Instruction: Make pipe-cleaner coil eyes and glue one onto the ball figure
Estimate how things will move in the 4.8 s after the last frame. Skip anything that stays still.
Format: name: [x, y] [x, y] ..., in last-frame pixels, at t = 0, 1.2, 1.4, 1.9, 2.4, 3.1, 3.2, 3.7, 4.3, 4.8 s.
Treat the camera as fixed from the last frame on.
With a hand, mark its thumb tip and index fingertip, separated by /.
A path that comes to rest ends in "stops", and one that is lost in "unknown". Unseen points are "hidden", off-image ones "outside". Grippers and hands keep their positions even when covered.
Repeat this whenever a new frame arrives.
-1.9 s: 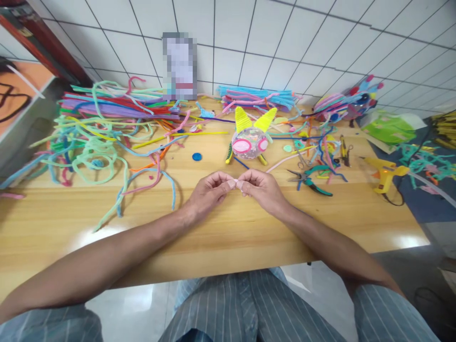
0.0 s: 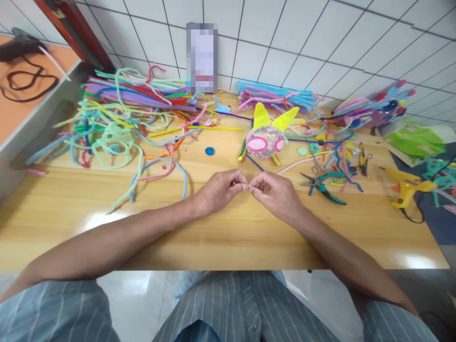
small pink pipe-cleaner coil: [248, 187] [251, 183] [251, 183] [249, 181] [247, 181] [249, 177] [249, 177] [249, 181] stops
left hand: [246, 186]/[244, 189] [253, 182]/[247, 185] [256, 183]/[247, 185] [255, 180]/[245, 184] [254, 180]/[246, 186] [254, 178]/[246, 182] [254, 178]/[246, 181] [251, 181]/[247, 181] [254, 180]/[247, 183] [254, 180]/[248, 184]
right hand: [252, 188]/[252, 191] [251, 183]/[252, 182] [251, 184]/[253, 181] [248, 183]/[252, 179] [248, 181]/[248, 185] [251, 177]/[251, 177] [250, 179]/[251, 177] [247, 181]/[251, 181] [249, 180]/[253, 178] [251, 180]/[254, 178]

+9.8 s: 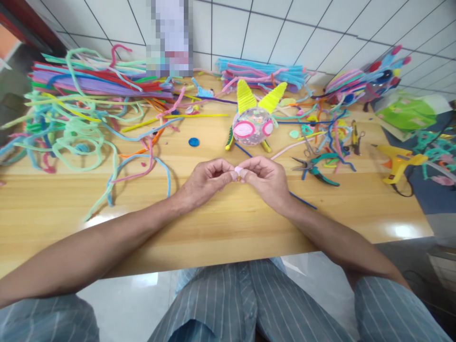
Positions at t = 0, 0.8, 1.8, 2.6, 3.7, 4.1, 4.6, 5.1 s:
right hand: [237, 171]/[239, 170] [237, 171]/[243, 176] [237, 172]/[242, 176] [238, 174]/[241, 178] [238, 172]/[239, 179] [240, 173]/[241, 180] [239, 172]/[242, 178] [241, 165]/[242, 172]

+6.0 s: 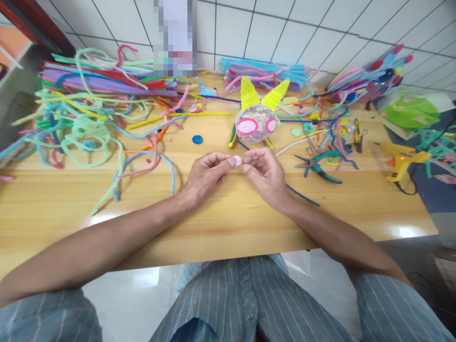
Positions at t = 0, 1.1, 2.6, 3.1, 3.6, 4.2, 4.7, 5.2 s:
small pink pipe-cleaner coil: [237, 161] [237, 167] [252, 176] stops
blue pipe-cleaner coil: [197, 139] [197, 139] [247, 175] stops
yellow hot glue gun: [403, 158] [403, 158] [403, 158] [403, 158] [406, 152] [317, 181] [287, 187] [286, 188]
left hand: [242, 161]/[236, 165] [235, 160]/[231, 171] [260, 181]/[248, 180] [253, 187]/[245, 186] [247, 184]/[246, 183] stops
right hand: [242, 166]/[246, 157] [235, 167]/[235, 164] [268, 179]/[265, 175] unknown

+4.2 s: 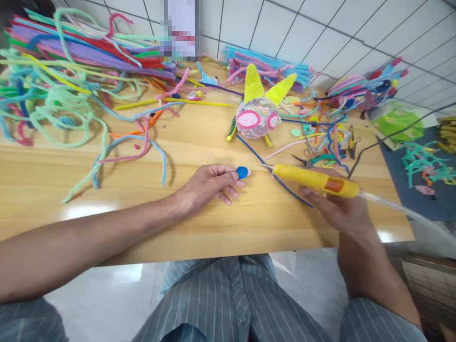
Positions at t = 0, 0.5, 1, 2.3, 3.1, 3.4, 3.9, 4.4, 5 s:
blue pipe-cleaner coil: [242, 172] [241, 172] [241, 172] [241, 173] [242, 174] [243, 173] [248, 176] [248, 175] [235, 163]
yellow hot glue gun: [316, 181] [281, 185] [280, 185] [279, 185] [283, 185] [302, 182] [438, 168] [397, 173] [387, 173]
left hand: [243, 177]/[242, 178] [243, 176]/[241, 181] [244, 177]/[242, 181] [240, 177]/[241, 182] [241, 177]/[242, 184] [243, 177]/[241, 182] [247, 178]/[241, 181] [246, 178]/[240, 182] [238, 169]/[233, 172]
right hand: [298, 190]/[300, 178] [282, 191]/[275, 179] [282, 190]/[273, 180] [282, 190]/[273, 178] [280, 191]/[275, 180] [290, 190]/[288, 184] [405, 168]/[407, 170] [381, 186]/[392, 189] [249, 173]/[245, 172]

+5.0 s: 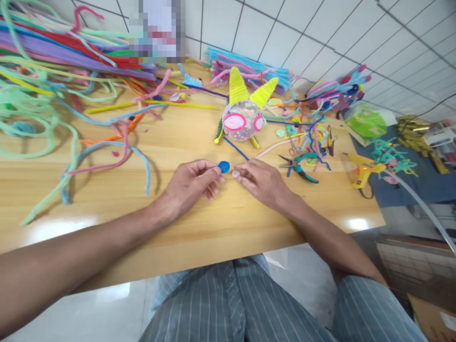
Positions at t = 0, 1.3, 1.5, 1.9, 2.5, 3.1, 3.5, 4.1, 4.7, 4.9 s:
small pink pipe-cleaner coil: [236, 174] [228, 173] stops
left hand: [227, 172]/[222, 176] [223, 176]/[226, 183] [223, 177]/[226, 183] [227, 176]/[229, 182] [233, 174]/[228, 179] [232, 175]/[223, 182] [229, 175]/[219, 184] [232, 176]/[222, 183] [239, 174]/[226, 183] [238, 172]/[228, 183]
right hand: [238, 175]/[234, 174] [227, 172]/[236, 175] [225, 173]/[237, 173] [224, 174]/[235, 166] [227, 175]/[231, 168] [229, 177]/[230, 163] [229, 178]/[225, 167] [227, 178]/[223, 174] [233, 175]/[239, 179] [234, 173]/[234, 170]

